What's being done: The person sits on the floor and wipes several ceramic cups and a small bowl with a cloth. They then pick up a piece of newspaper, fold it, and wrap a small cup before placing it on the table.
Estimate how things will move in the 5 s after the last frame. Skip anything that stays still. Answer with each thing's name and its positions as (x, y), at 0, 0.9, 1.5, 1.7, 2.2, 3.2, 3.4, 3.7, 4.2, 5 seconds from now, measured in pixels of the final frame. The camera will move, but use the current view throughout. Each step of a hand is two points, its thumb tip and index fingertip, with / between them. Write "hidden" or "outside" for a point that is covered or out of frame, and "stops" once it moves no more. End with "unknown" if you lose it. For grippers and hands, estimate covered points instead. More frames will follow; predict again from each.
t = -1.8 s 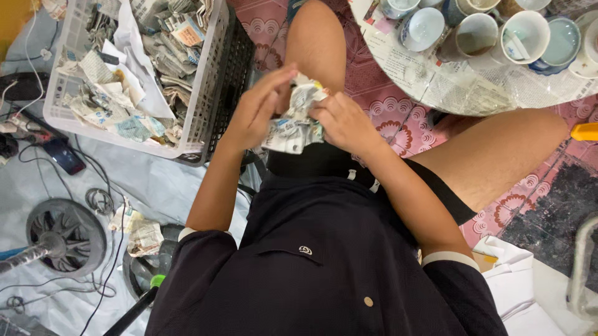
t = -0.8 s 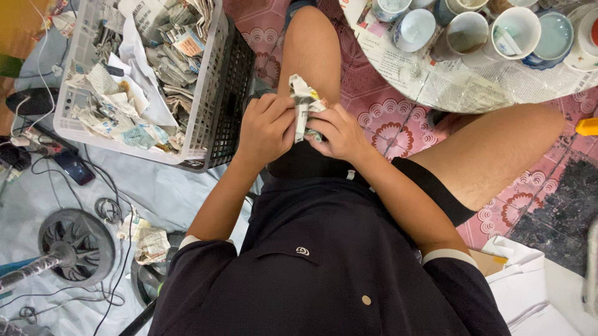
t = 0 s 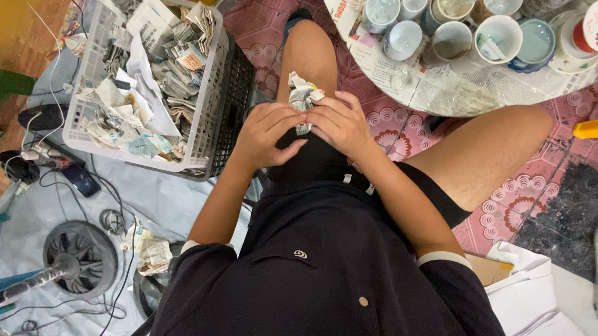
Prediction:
small cup wrapped in newspaper: (303, 103) (313, 102) (424, 56) outside outside outside outside outside hidden hidden
left hand: (302, 136)/(300, 117) (310, 130)/(308, 113) (405, 74)/(426, 60) (489, 26)/outside (497, 14)/outside outside outside outside (300, 121)/(296, 100) (180, 97)/(171, 106)
right hand: (309, 126)/(307, 115) (319, 125)/(316, 107) (426, 88)/(431, 68) (498, 19)/outside outside outside outside outside (318, 92)/(317, 69) (250, 167)/(242, 163)

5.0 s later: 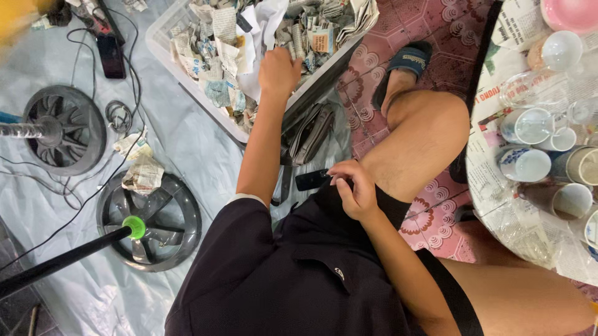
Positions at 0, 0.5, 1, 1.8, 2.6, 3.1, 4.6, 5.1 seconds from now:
torn newspaper sheet with blue print: (283, 39) (287, 47) (359, 119) (504, 253) (514, 252) (510, 248) (505, 238) (510, 237)
left hand: (300, 60)/(286, 63) (290, 62)/(282, 65) (342, 120)/(343, 118) (492, 235)/(506, 220) (478, 258)/(528, 231) (478, 245)/(521, 235) (479, 234)/(514, 220) (484, 206)/(507, 180)
right hand: (338, 178)/(334, 170) (334, 176)/(330, 169) (377, 179)/(376, 158) (480, 245)/(492, 246) (483, 255)/(521, 241) (497, 247)/(525, 240) (484, 238)/(488, 240) (524, 250)/(513, 247)

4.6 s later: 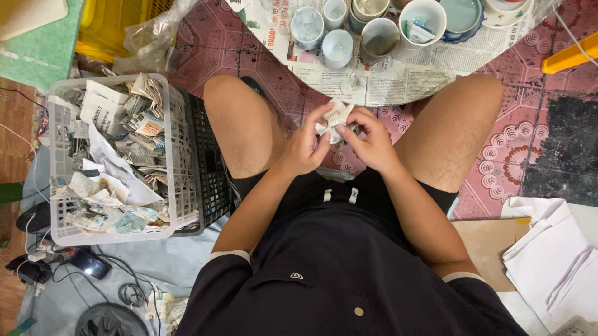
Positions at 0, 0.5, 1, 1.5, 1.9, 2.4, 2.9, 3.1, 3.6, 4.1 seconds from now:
torn newspaper sheet with blue print: (336, 120) (340, 115) (335, 123) (337, 124) (332, 103) (285, 122) (262, 183) (270, 183) (276, 168) (277, 151)
left hand: (328, 134)/(328, 103) (306, 116)/(293, 88) (328, 129)/(330, 121) (328, 129)/(328, 116) (295, 110)/(299, 107) (230, 122)/(231, 118) (208, 150)/(207, 158) (224, 145)/(225, 152) (203, 130)/(219, 129) (302, 170)/(297, 134)
right hand: (340, 129)/(347, 126) (373, 105)/(369, 110) (341, 127)/(359, 96) (353, 116)/(361, 109) (385, 100)/(397, 98) (339, 123)/(352, 99) (326, 166)/(302, 157) (298, 173)/(292, 140) (329, 129)/(328, 122) (325, 128)/(335, 105)

